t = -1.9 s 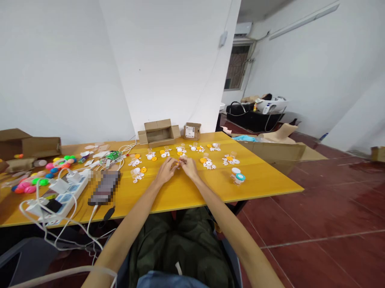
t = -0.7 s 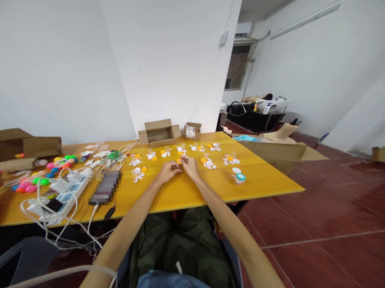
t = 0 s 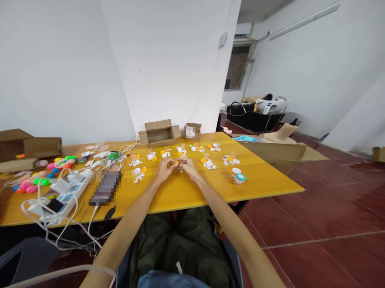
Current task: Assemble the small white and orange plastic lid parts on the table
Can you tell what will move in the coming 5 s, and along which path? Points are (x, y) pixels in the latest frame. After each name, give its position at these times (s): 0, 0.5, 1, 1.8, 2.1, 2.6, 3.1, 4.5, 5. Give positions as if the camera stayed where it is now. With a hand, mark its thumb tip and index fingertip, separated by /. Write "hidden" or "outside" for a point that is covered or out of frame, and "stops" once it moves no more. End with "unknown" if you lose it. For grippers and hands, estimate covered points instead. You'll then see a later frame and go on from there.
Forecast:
left hand: (176, 164)/(176, 164) (176, 164)/(177, 164) (177, 164)/(176, 164) (174, 168)/(175, 168) (175, 165)/(177, 163) (174, 165)/(175, 167) (176, 167)/(176, 169) (181, 172)/(179, 163) (181, 173)/(182, 164)
right hand: (176, 166)/(173, 162) (176, 166)/(176, 162) (175, 166)/(175, 162) (180, 160)/(179, 158) (176, 164)/(176, 163) (175, 166)/(173, 164) (179, 163)/(175, 162) (183, 162)/(177, 161) (220, 161)/(220, 160)

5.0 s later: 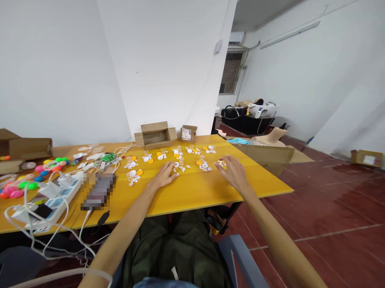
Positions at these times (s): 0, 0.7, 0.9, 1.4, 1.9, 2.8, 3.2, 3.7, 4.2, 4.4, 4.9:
pile of white and orange parts: (221, 163) (221, 163) (221, 163) (221, 163) (221, 163) (222, 158) (227, 160) (233, 162) stops
right hand: (215, 163)/(215, 162) (205, 176)/(203, 176) (203, 175)/(203, 173) (190, 172)/(186, 171) (214, 158)/(212, 153) (213, 156)/(216, 158) (218, 156)/(219, 157) (207, 159)/(206, 151) (194, 168)/(193, 161) (193, 168)/(193, 164) (197, 163)/(197, 164)

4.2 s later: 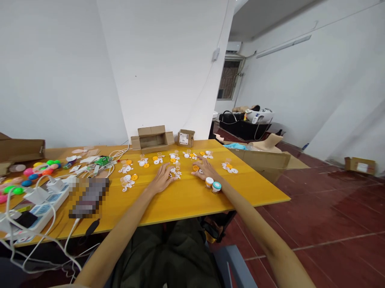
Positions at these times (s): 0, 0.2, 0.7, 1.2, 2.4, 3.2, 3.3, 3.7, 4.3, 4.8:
small white and orange lid assembly: (175, 172) (175, 172) (175, 172) (179, 173) (200, 168) (200, 168) (200, 168) (200, 167) (195, 169) (195, 169)
pile of white and orange parts: (197, 169) (196, 169) (197, 168) (202, 169) hidden hidden hidden hidden (211, 169) (213, 170)
left hand: (174, 178)/(175, 168) (175, 178)/(175, 169) (178, 182)/(176, 166) (185, 178)/(184, 168) (202, 172)/(202, 171) (200, 171)/(203, 169) (200, 171)/(203, 168) (200, 168)/(202, 164) (188, 177)/(190, 173) (190, 174)/(192, 174)
right hand: (191, 173)/(190, 166) (190, 173)/(190, 169) (194, 169)/(194, 169) (198, 168)/(199, 169) (203, 166)/(204, 167) (203, 167)/(203, 167) (203, 166)/(203, 167) (204, 166)/(203, 165) (208, 160)/(204, 161) (202, 183)/(203, 178)

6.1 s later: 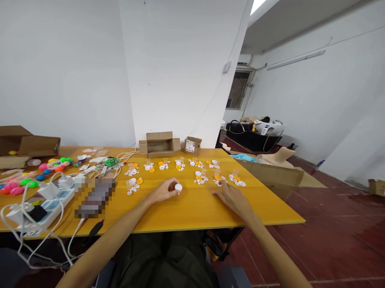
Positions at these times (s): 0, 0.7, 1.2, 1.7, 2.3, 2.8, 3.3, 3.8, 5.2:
clear cup toy with white lid: (177, 189) (170, 177) (167, 177) (167, 178) (166, 178) (166, 178) (167, 178) (167, 178) (154, 174)
left hand: (182, 193)/(180, 189) (172, 178)/(170, 177) (169, 176)/(167, 179) (168, 174)/(166, 180) (168, 174)/(165, 181) (168, 175)/(164, 180) (168, 175)/(164, 181) (167, 175)/(164, 181) (165, 174)/(160, 170)
right hand: (214, 190)/(216, 183) (170, 180)/(172, 180) (166, 178)/(168, 178) (166, 176)/(168, 180) (165, 179)/(167, 177) (165, 180)/(167, 177) (165, 180)/(168, 177) (166, 179)/(168, 177) (180, 175)/(178, 172)

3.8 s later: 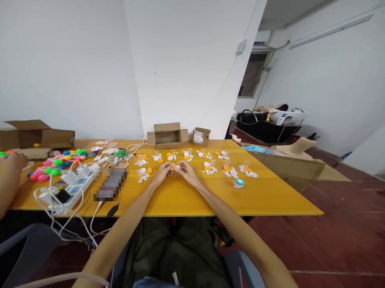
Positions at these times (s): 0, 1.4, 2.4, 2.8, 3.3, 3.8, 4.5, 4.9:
clear cup toy with white lid: (175, 168) (162, 164) (176, 170) (176, 171) (176, 172) (177, 172) (173, 169) (174, 170)
left hand: (175, 165)/(172, 170) (173, 165)/(168, 161) (180, 175)/(177, 169) (182, 176)/(177, 171) (181, 177)/(178, 172) (181, 177)/(178, 172) (175, 172)/(174, 168) (177, 170)/(178, 167)
right hand: (174, 169)/(176, 167) (188, 165)/(185, 163) (175, 170)/(176, 169) (175, 171)/(176, 170) (176, 173)/(176, 171) (176, 173)/(177, 171) (180, 165)/(179, 162) (175, 171)/(179, 168)

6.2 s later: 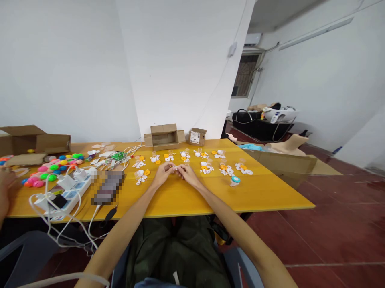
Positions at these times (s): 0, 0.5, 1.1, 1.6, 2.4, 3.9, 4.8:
right hand: (174, 167)/(174, 173) (174, 166)/(177, 174) (175, 164)/(178, 174) (181, 160)/(180, 170) (175, 167)/(175, 168) (176, 164)/(180, 174) (181, 171)/(179, 173)

